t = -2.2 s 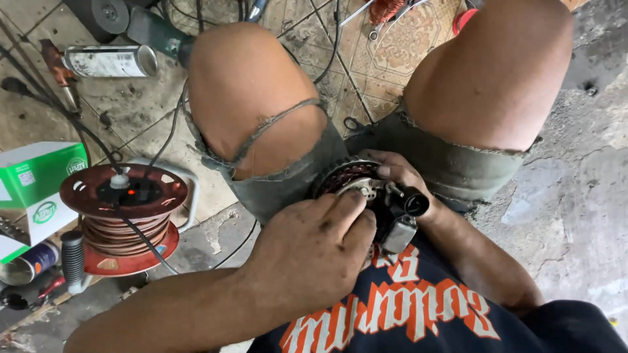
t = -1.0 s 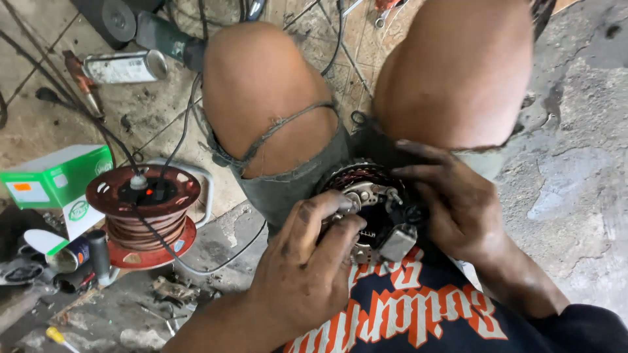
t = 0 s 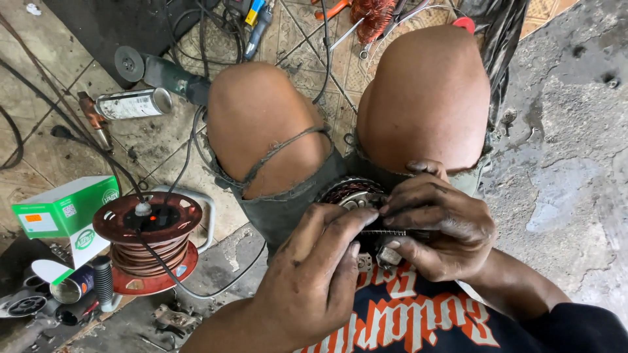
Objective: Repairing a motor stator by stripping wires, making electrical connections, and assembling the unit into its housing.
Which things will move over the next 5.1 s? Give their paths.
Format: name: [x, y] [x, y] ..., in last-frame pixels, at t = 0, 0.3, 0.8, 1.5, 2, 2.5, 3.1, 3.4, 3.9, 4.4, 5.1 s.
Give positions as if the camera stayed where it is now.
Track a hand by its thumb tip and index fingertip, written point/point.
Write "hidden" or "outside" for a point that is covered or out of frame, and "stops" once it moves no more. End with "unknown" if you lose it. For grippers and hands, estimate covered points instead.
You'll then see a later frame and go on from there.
small metal coil spring: [387, 232] [391, 234] [388, 234] [386, 232] [388, 233] [380, 231] [367, 232] hidden hidden hidden [318, 238]
left hand: [352, 252]/[372, 211] [350, 250]/[369, 221] [351, 244]/[356, 224] [352, 243]/[357, 227] [358, 253]/[361, 218] [358, 246]/[355, 231] [365, 263]/[371, 215] [351, 260]/[363, 243] [352, 259]/[345, 253] [336, 257]/[336, 252] [291, 269]/[296, 265]
right hand: [387, 244]/[394, 229] [391, 245]/[394, 230] [393, 244]/[396, 230] [388, 245]/[394, 229] [388, 245]/[395, 231] [381, 244]/[387, 229] [385, 235]/[389, 233] [386, 232]/[376, 221] [396, 222]/[385, 207] [374, 237]/[364, 226] [339, 249]/[338, 227]

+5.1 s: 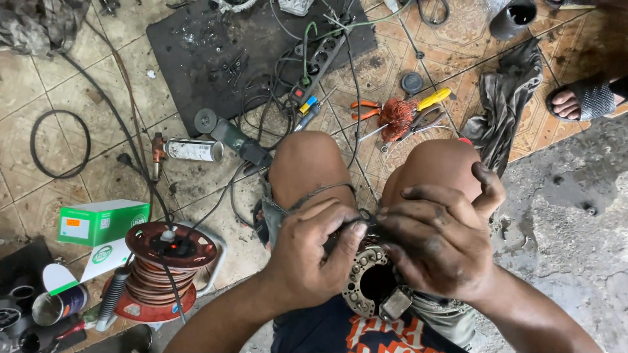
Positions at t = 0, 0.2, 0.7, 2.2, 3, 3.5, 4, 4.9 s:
alternator stator with rectifier and brush holder: [377, 275] [377, 275] [377, 275] [377, 275] [379, 259] [374, 259] stops
small metal coil spring: [373, 222] [373, 225] [383, 227] [387, 211] hidden hidden hidden hidden
left hand: [360, 229]/[359, 232] [362, 232]/[359, 239] [366, 240]/[372, 224] [354, 217]/[354, 209] [368, 259]/[371, 246] [374, 270]/[373, 250] [379, 285]/[375, 273] [382, 269]/[379, 266]
right hand: [380, 240]/[382, 223] [381, 230]/[384, 229] [391, 229]/[398, 226] [411, 214]/[420, 212] [430, 247]/[435, 242] [416, 268]/[409, 246] [391, 233]/[386, 210] [409, 240]/[406, 219]

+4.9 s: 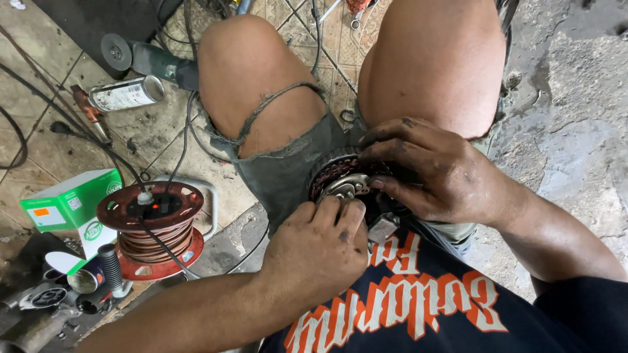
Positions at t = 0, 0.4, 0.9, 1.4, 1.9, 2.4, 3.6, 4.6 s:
alternator stator with rectifier and brush holder: [353, 192] [353, 192] [356, 193] [357, 194] [358, 194] [361, 194] [348, 186] [284, 198]
left hand: [348, 225]/[344, 222] [347, 229]/[353, 208] [355, 221]/[355, 206] [353, 223]/[347, 213] [351, 224]/[344, 214] [351, 225]/[347, 210] [336, 215]/[336, 206] [263, 226]/[262, 206]
right hand: [374, 187]/[366, 161] [377, 186]/[367, 159] [378, 186]/[368, 159] [376, 187]/[367, 160] [377, 186]/[368, 160] [380, 187]/[372, 160] [396, 219]/[406, 176] [296, 250]/[307, 209]

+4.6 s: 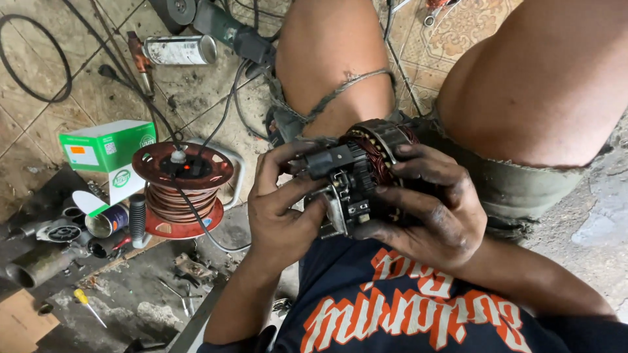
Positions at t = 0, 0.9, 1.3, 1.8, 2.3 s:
alternator stator with rectifier and brush holder: [361, 176] [362, 194] [366, 191] [394, 172] [408, 164]
left hand: [324, 202]/[328, 181] [331, 220]/[333, 204] [342, 215]/[338, 206] [373, 197]/[377, 181] [386, 187]/[385, 174]
right hand: [358, 233]/[384, 192] [360, 259]/[385, 220] [374, 255]/[400, 212] [432, 216]/[438, 178] [457, 191]/[478, 159]

